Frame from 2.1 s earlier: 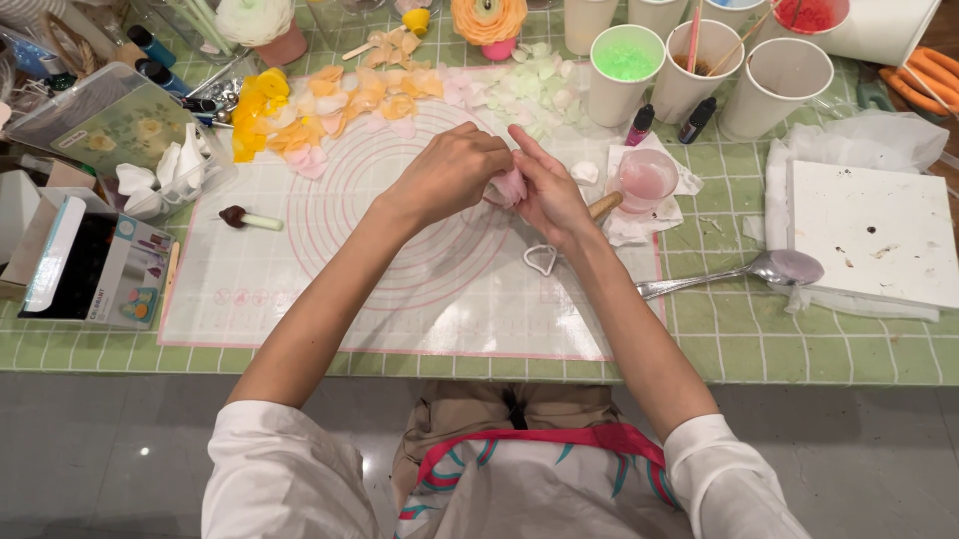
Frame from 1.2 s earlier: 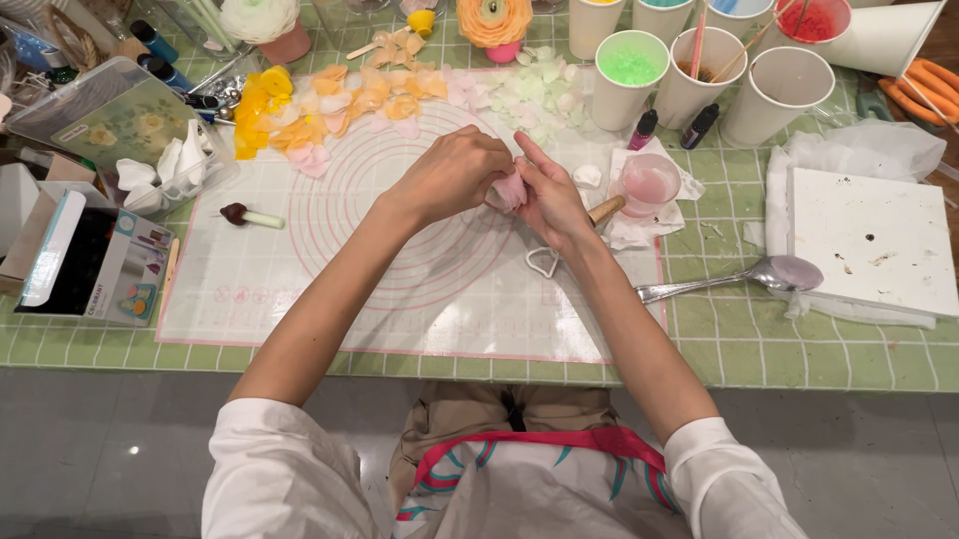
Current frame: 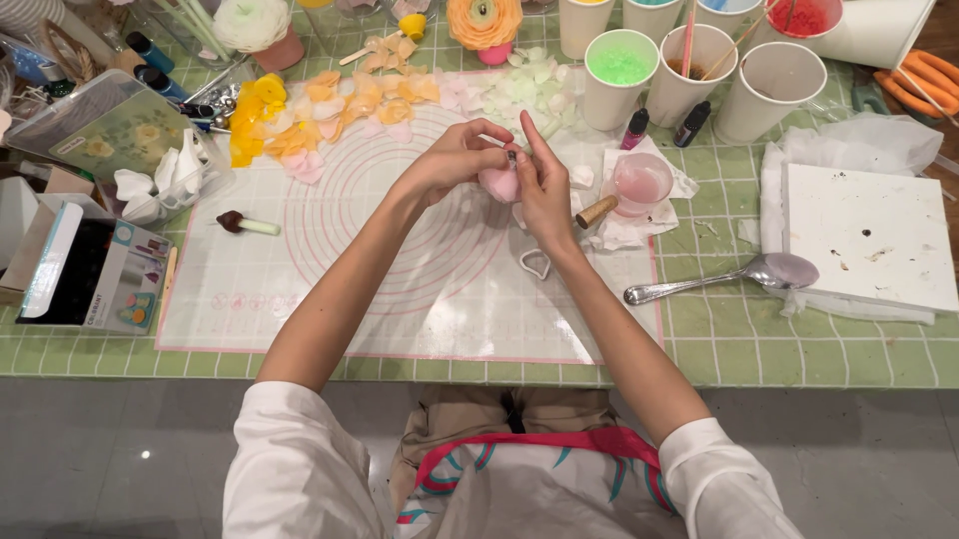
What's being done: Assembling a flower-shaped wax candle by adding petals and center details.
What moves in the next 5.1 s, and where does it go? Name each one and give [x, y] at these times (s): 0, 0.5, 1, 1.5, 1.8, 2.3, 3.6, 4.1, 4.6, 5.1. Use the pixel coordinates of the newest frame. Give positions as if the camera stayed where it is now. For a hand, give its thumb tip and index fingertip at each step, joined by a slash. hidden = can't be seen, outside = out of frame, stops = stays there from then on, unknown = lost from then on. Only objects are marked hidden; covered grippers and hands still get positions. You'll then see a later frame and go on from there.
pink wax flower candle: [501, 183] [503, 182] [506, 178] [504, 176] [505, 171] [506, 176] [513, 174] [517, 150] [530, 146] [518, 171]
small pale pink wax petal: [372, 127] [372, 127] [372, 127] [372, 127] [372, 127] [372, 127] [372, 127] [372, 127] [372, 127] [423, 114]
left hand: [506, 159]/[510, 142] [518, 157]/[513, 143] [515, 154]/[512, 140] [516, 146]/[517, 133] [512, 139]/[517, 131] [520, 146]/[514, 134] [515, 137]/[520, 133] [520, 167]/[519, 144] [533, 172]/[524, 142] [357, 101]/[357, 93]
right hand: [520, 156]/[525, 112] [520, 154]/[534, 111] [523, 151]/[539, 108] [525, 147]/[540, 104] [527, 146]/[543, 103] [535, 148]/[538, 108] [532, 141]/[494, 137] [541, 135]/[558, 96] [553, 136]/[583, 97] [542, 148]/[540, 113]

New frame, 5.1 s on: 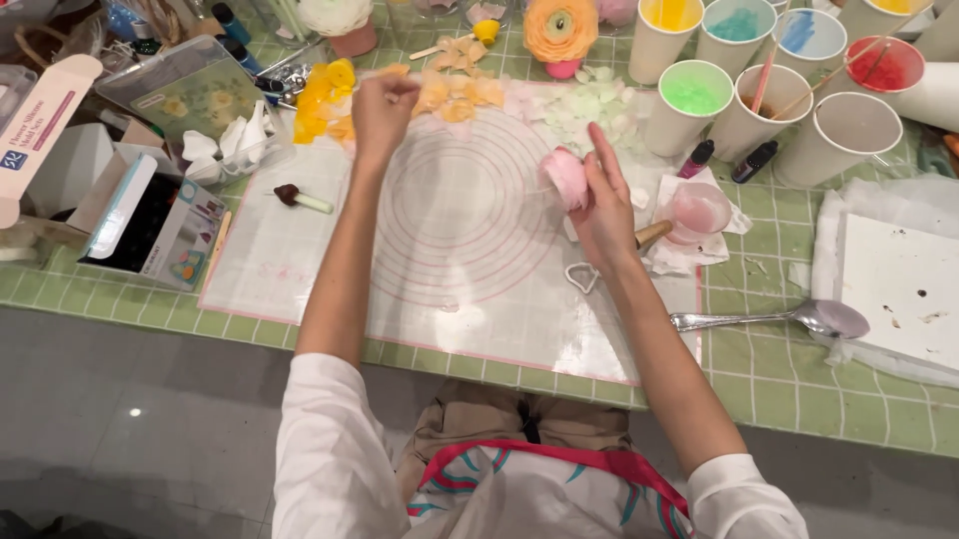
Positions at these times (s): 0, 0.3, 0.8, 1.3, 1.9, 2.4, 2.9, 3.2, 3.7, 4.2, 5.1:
pink wax flower candle: [565, 178] [544, 201] [543, 206] [535, 201] [542, 201] [558, 198] [555, 197] [555, 198] [555, 196] [557, 194] [556, 185]
small pale pink wax petal: [480, 114] [519, 108] [599, 96] [618, 100] [642, 106] hidden hidden hidden hidden hidden hidden
left hand: [414, 93]/[414, 87] [423, 126]/[413, 124] [597, 98]/[597, 86] [696, 187]/[703, 190] [625, 116]/[625, 111] [551, 179]/[545, 177] [535, 178]/[546, 178] [545, 180]/[545, 181] [540, 178]/[541, 180] [542, 178]/[545, 181] [549, 146]/[572, 135]
right hand: [592, 158]/[593, 125] [579, 160]/[547, 143] [574, 164]/[537, 158] [564, 161]/[527, 154] [582, 160]/[542, 151] [577, 159]/[548, 137] [570, 166]/[553, 133] [568, 170]/[557, 134] [568, 171]/[560, 132] [570, 169]/[564, 128] [583, 155]/[566, 124]

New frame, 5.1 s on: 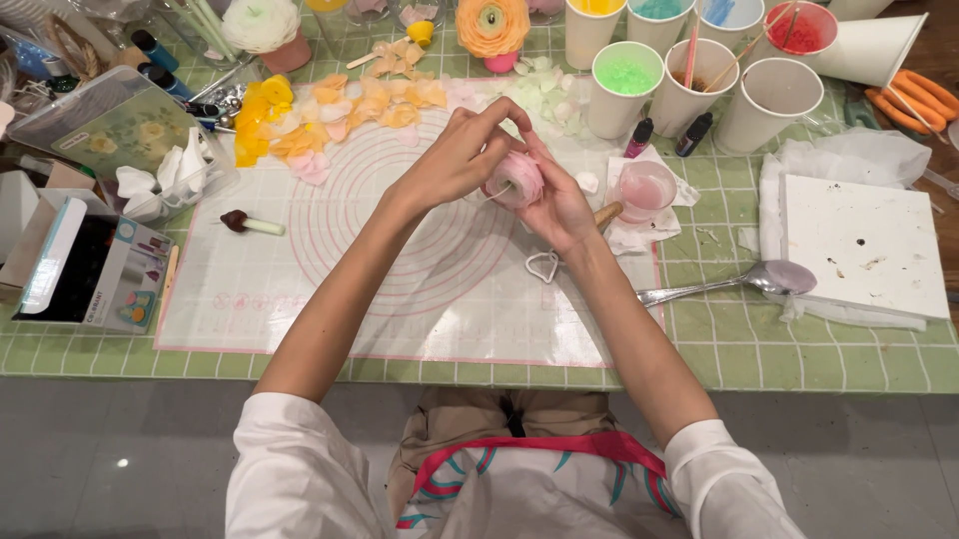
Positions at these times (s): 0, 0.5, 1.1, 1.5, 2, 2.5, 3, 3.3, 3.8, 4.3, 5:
pink wax flower candle: [514, 181] [521, 169] [527, 169] [527, 169] [523, 174] [521, 189] [499, 169] [502, 171] [495, 175] [502, 181] [517, 182]
pale pink wax petal: [408, 136] [408, 136] [408, 136] [415, 118] [423, 96] [646, 125] [664, 134] [656, 152] hidden hidden [530, 122]
left hand: [500, 143]/[522, 129] [508, 129]/[529, 112] [503, 109]/[521, 97] [389, 124]/[387, 124] [427, 99]/[426, 76] [639, 116]/[644, 107] [650, 125]/[683, 122] [659, 152]/[657, 142] [645, 169]/[650, 164] [646, 169]/[652, 169] [514, 110]/[522, 105]
right hand: [537, 148]/[517, 118] [553, 140]/[514, 132] [557, 145]/[526, 128] [554, 150]/[537, 115] [547, 146]/[531, 113] [537, 147]/[513, 122] [543, 138]/[512, 116] [545, 140]/[514, 117] [524, 151]/[505, 125] [530, 150]/[508, 123] [541, 144]/[517, 120]

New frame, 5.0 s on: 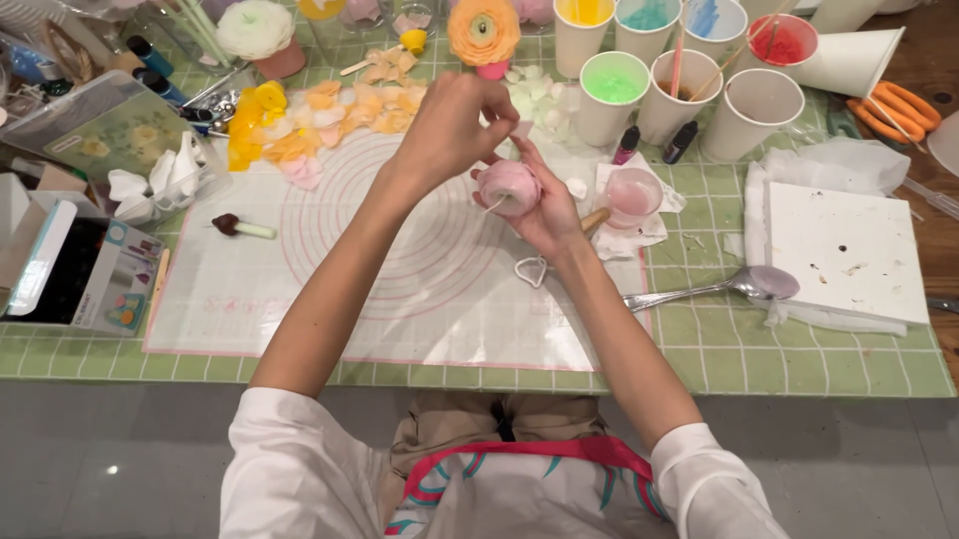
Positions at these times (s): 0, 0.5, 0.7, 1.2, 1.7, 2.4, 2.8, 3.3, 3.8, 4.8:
pale pink wax petal: [520, 130] [518, 161] [518, 164] [519, 167] hidden hidden hidden hidden hidden hidden
left hand: [504, 119]/[512, 114] [500, 158]/[515, 152] [499, 160]/[510, 155] [495, 164]/[511, 162] [489, 154]/[502, 150] [482, 162]/[508, 155] [487, 158]/[512, 155] [518, 143]/[522, 141] [515, 149]/[520, 146] [496, 151]/[512, 142]

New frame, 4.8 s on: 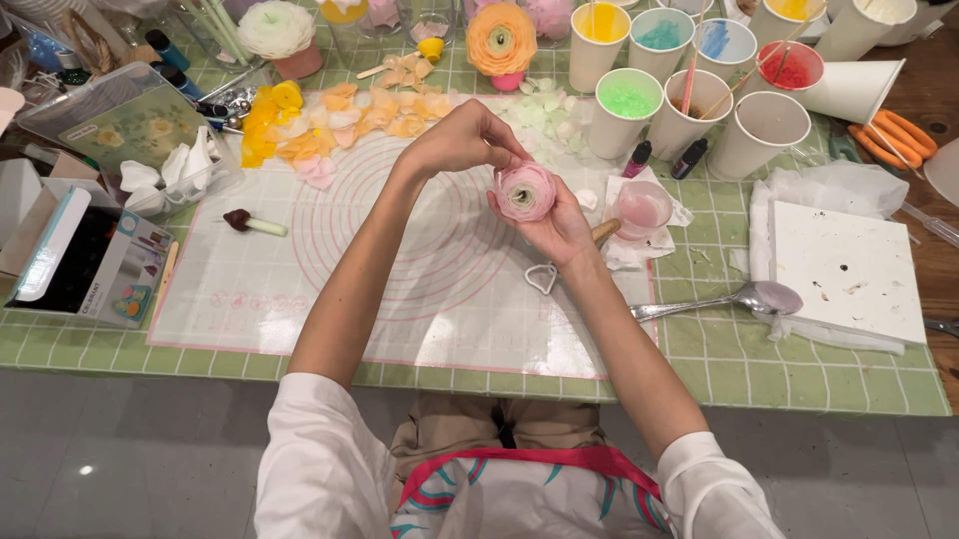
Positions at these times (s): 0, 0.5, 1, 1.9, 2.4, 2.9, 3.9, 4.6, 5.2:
pink wax flower candle: [524, 192] [524, 191] [529, 193] [531, 190] [526, 196] [517, 203] [516, 212] [507, 206] [517, 203]
rounded pink wax petal: [316, 174] [316, 174] [316, 174] [316, 174] [316, 174] [407, 161] [645, 127] [592, 135] [546, 143]
left hand: [508, 164]/[524, 156] [522, 155]/[535, 148] [538, 161]/[549, 172] [510, 183]/[524, 162] [304, 120]/[307, 116] [328, 173]/[320, 159] [640, 123]/[638, 112] [644, 195]/[653, 192] [528, 134]/[529, 131]
right hand: [543, 169]/[518, 156] [543, 173]/[518, 157] [545, 170]/[519, 156] [550, 167]/[530, 137] [544, 178]/[532, 146] [538, 177]/[526, 143] [533, 173]/[501, 166] [531, 175]/[512, 149] [543, 169]/[525, 142]

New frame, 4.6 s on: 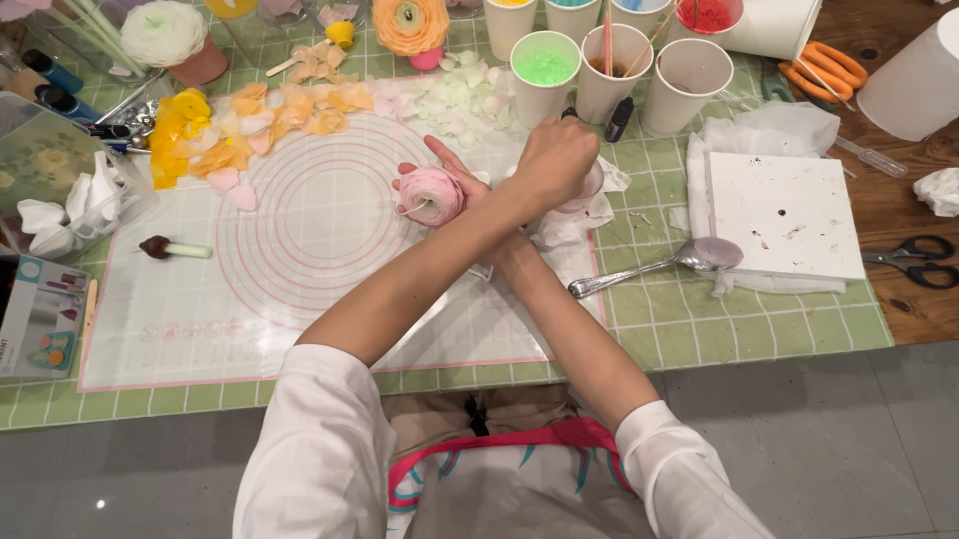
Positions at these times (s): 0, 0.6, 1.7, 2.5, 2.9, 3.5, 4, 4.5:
pink wax flower candle: [430, 196] [438, 193] [450, 197] [450, 199] [448, 195] [447, 200] [445, 200] [448, 190]
rounded pink wax petal: [479, 118] [429, 133] [437, 183] [441, 187] hidden hidden hidden hidden
left hand: [569, 166]/[577, 162] [427, 121]/[427, 118] [430, 180]/[443, 170] [431, 184]/[442, 175] [420, 167]/[439, 155] [427, 180]/[449, 169] [420, 179]/[445, 173] [432, 163]/[452, 160]
right hand: [447, 161]/[427, 136] [457, 155]/[436, 127] [457, 155]/[440, 122] [454, 165]/[445, 123] [455, 158]/[439, 120] [456, 157]/[423, 152] [458, 158]/[420, 156] [469, 145]/[424, 151]

